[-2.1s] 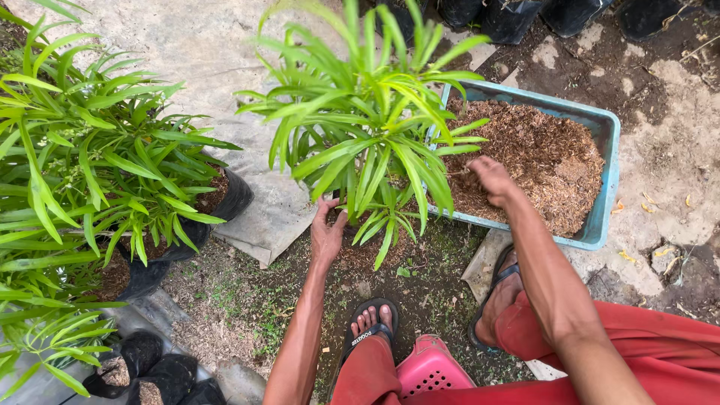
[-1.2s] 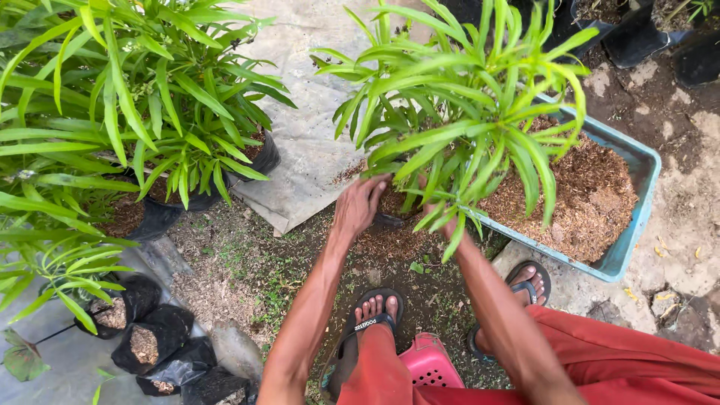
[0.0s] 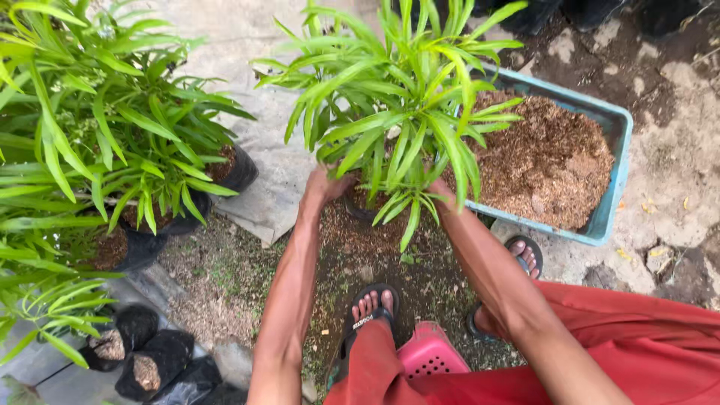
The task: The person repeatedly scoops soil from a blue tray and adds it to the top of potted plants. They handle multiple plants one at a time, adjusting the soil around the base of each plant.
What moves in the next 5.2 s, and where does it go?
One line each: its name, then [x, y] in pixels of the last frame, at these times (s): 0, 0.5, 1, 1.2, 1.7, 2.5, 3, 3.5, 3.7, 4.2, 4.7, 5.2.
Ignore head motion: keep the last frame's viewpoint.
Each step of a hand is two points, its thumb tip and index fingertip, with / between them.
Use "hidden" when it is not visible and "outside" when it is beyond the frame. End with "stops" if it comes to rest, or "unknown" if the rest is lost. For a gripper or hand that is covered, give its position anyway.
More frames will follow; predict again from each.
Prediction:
leafy plant in black polybag: [388, 113] [394, 102] [385, 102] [383, 100] [390, 104] [400, 108] [398, 97] [397, 97] [404, 99] [409, 109] [391, 107] [378, 133]
left hand: [354, 170]/[359, 147] [365, 179]/[332, 162] [387, 208]/[373, 188] [380, 209]/[369, 192] [361, 189]/[326, 169] [357, 165]/[344, 145] [395, 196]/[366, 155] [344, 162]/[330, 153] [345, 148]/[340, 134] [361, 164]/[342, 139] [369, 181]/[359, 159] [375, 204]/[355, 179]
right hand: [393, 143]/[395, 128] [412, 168]/[412, 148] [456, 173]/[453, 168] [476, 148]/[467, 146] [389, 173]/[382, 174] [398, 145]/[400, 139] [458, 169]/[463, 154] [412, 135]/[402, 119] [404, 137]/[399, 115] [408, 156]/[407, 132] [401, 180]/[404, 160] [385, 200]/[381, 207]

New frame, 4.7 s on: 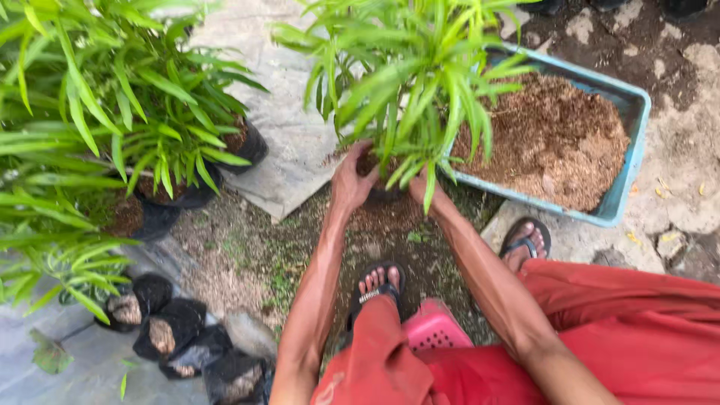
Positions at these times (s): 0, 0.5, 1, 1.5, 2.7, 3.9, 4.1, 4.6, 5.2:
leafy plant in black polybag: [399, 96] [386, 121] [119, 227] outside hidden [81, 256] stops
white-flowered leafy plant in black polybag: hidden hidden outside outside outside [396, 82] [387, 116] [373, 98] [372, 103]
left hand: [376, 169]/[367, 147] [382, 192]/[362, 168] [236, 249]/[225, 238] [123, 278]/[120, 275] [336, 208]/[335, 203] [361, 192]/[349, 196] [359, 199]/[349, 195] [358, 205]/[353, 194] [341, 206]/[338, 225]
right hand: [407, 171]/[411, 151] [391, 190]/[387, 198] [360, 215]/[366, 213] [356, 242]/[349, 232] outside [402, 155]/[399, 154] [390, 190]/[394, 169] [405, 198]/[401, 188] [398, 216]/[408, 199]

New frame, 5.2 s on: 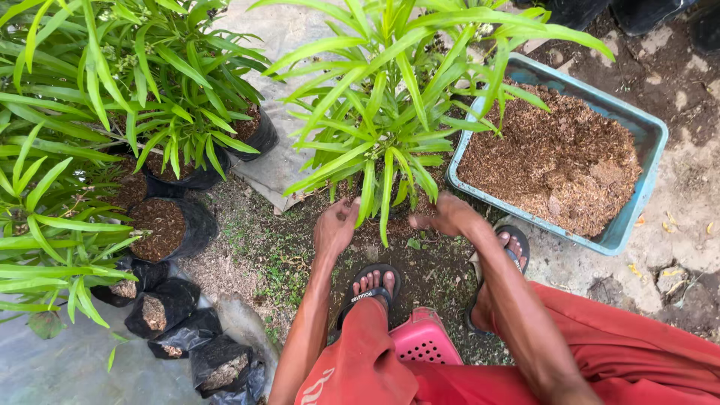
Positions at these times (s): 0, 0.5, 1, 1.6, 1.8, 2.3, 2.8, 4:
white-flowered leafy plant in black polybag: [399, 107] [405, 118] [400, 116] [409, 128] [437, 127] [416, 130] [375, 123] [375, 139]
left hand: [354, 207]/[349, 224] [372, 203]/[371, 215] [386, 211]/[386, 216] [388, 213]/[388, 213] [369, 200]/[364, 202] [379, 207]/[377, 213] [367, 194]/[363, 186] [371, 188]/[365, 183]
right hand: [411, 223]/[423, 207] [375, 206]/[388, 184] [405, 196]/[403, 170] [399, 190]/[410, 175] [401, 181]/[407, 164] [386, 197]/[393, 176] [381, 210]/[388, 187] [388, 199]/[402, 167]

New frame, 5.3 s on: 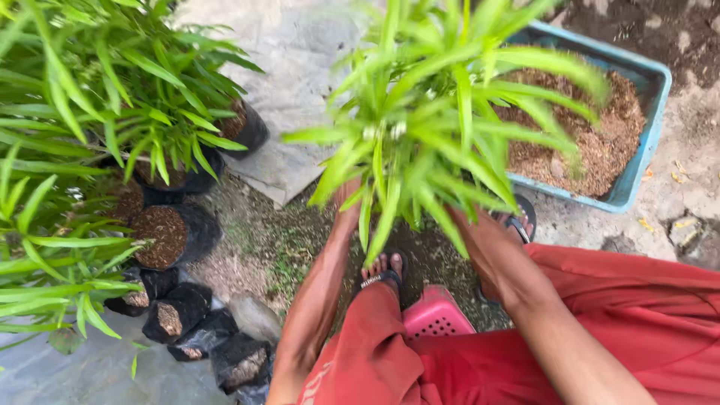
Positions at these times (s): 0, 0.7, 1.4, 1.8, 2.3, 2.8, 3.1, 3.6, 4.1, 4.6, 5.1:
white-flowered leafy plant in black polybag: [433, 118] [377, 89] [368, 84] [366, 78] [380, 94] [383, 102] [396, 94] [391, 87] [365, 98] [326, 119] [338, 100]
left hand: [377, 178]/[375, 169] [374, 144]/[368, 139] [376, 144]/[368, 130] [376, 143]/[370, 140] [369, 172]/[364, 171] [380, 188]/[378, 204] [382, 180]/[383, 191] [375, 177]/[379, 190] [375, 174]/[373, 181] [388, 174]/[380, 168] [380, 175]/[376, 175]
right hand: [398, 168]/[416, 127] [369, 189]/[412, 146] [407, 151]/[403, 143] [423, 200]/[429, 194] [399, 155]/[406, 140] [403, 165]/[408, 145] [400, 166]/[400, 140] [384, 171]/[397, 149] [420, 156]/[417, 140] [573, 75]/[573, 82] [520, 80]/[524, 95]

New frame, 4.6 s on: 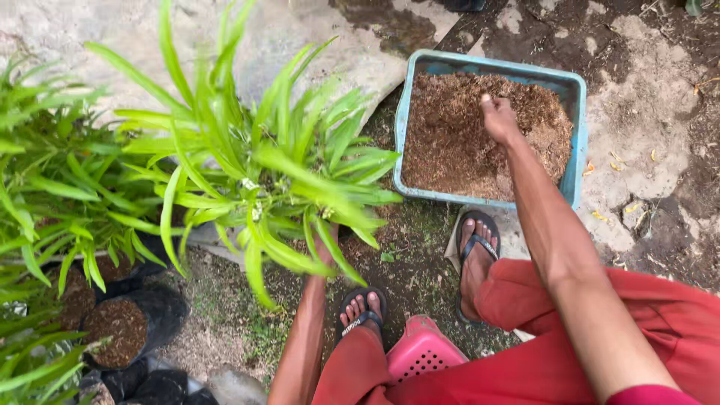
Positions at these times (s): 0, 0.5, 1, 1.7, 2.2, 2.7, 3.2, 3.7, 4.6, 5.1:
white-flowered leafy plant in black polybag: [270, 174] [281, 151] [302, 132] [300, 137] [320, 131] [330, 138] [319, 128] [252, 191] [224, 236] [280, 186]
left hand: [341, 217]/[334, 212] [337, 216]/[334, 217] [336, 211]/[331, 216] [311, 209]/[299, 198] [301, 210]/[285, 192] [315, 222]/[292, 204] [335, 205]/[330, 204] [327, 213]/[316, 202] [323, 227]/[317, 216] [323, 226]/[317, 214]
right hand: [492, 100]/[494, 104] [448, 108]/[457, 119] [420, 158]/[431, 138] [424, 132]/[418, 135] [322, 155]/[322, 150] [345, 201]/[349, 192] [409, 157]/[415, 139] [432, 143]/[431, 146] [329, 208]/[315, 200] [349, 202]/[339, 189]

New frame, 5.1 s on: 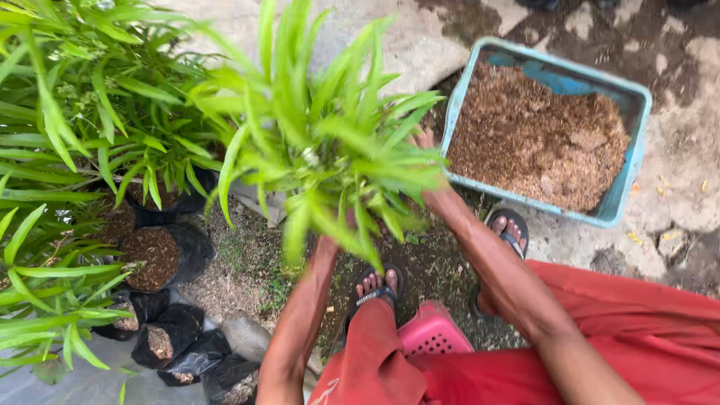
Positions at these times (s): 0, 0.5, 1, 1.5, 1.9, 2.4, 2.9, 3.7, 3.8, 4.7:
white-flowered leafy plant in black polybag: [326, 146] [334, 124] [332, 100] [358, 134] [345, 136] [317, 160] [327, 108] [365, 103] [360, 104] [361, 128]
left hand: [360, 194]/[356, 181] [364, 184]/[361, 169] [341, 172]/[334, 181] [363, 187]/[357, 173] [376, 206]/[368, 193] [378, 193]/[370, 182] [372, 153]/[362, 143] [373, 162]/[366, 151] [374, 172]/[368, 161] [358, 191]/[358, 186]
right hand: [393, 172]/[384, 158] [409, 209]/[385, 178] [405, 168]/[402, 162] [406, 169]/[405, 159] [464, 135]/[476, 132] [463, 156]/[468, 142] [462, 114]/[454, 118] [389, 205]/[381, 189] [385, 211]/[379, 192] [403, 174]/[403, 177]

